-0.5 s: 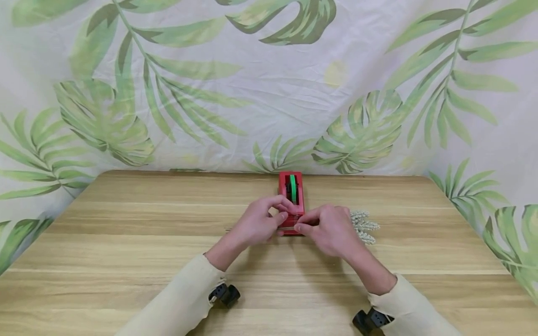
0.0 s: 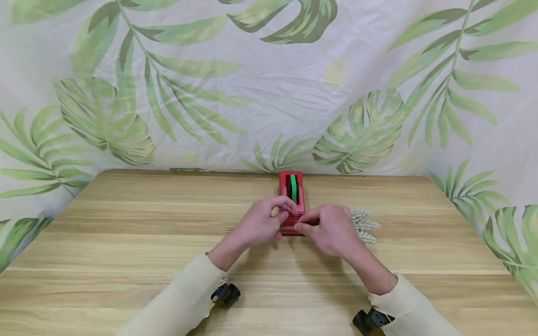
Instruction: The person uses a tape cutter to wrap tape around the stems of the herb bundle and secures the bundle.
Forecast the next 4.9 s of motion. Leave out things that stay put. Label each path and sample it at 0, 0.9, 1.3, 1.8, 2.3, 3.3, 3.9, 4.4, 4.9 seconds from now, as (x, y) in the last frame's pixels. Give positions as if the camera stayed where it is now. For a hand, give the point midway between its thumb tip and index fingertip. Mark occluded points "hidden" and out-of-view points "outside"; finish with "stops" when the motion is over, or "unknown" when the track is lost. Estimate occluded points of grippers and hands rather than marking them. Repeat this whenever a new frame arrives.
dried herb bundle with pale seed heads: (360, 225) (360, 225) (360, 226) (360, 226) (360, 227) (366, 227) (384, 215) stops
left hand: (282, 213) (282, 214) (282, 215) (282, 215) (281, 214) (282, 211) (288, 217) (288, 223) (289, 222)
right hand: (286, 224) (286, 224) (285, 226) (285, 226) (286, 226) (287, 227) (299, 221) (297, 227) (298, 228)

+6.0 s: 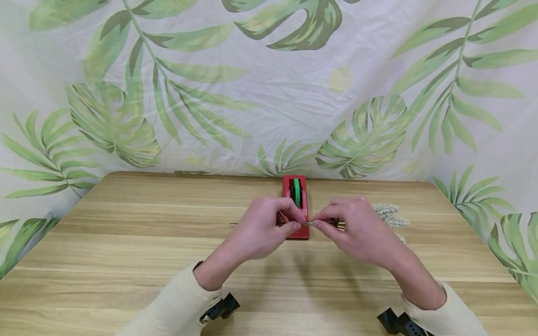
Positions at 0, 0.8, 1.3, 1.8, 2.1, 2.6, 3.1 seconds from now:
dried herb bundle with pale seed heads: (387, 216) (395, 234) (360, 219) (359, 242) (359, 245) (363, 247) (363, 251)
left hand: (291, 225) (291, 232) (285, 223) (275, 241) (261, 244) stops
right hand: (303, 223) (305, 233) (330, 219) (344, 236) (343, 236) (347, 239) (348, 244)

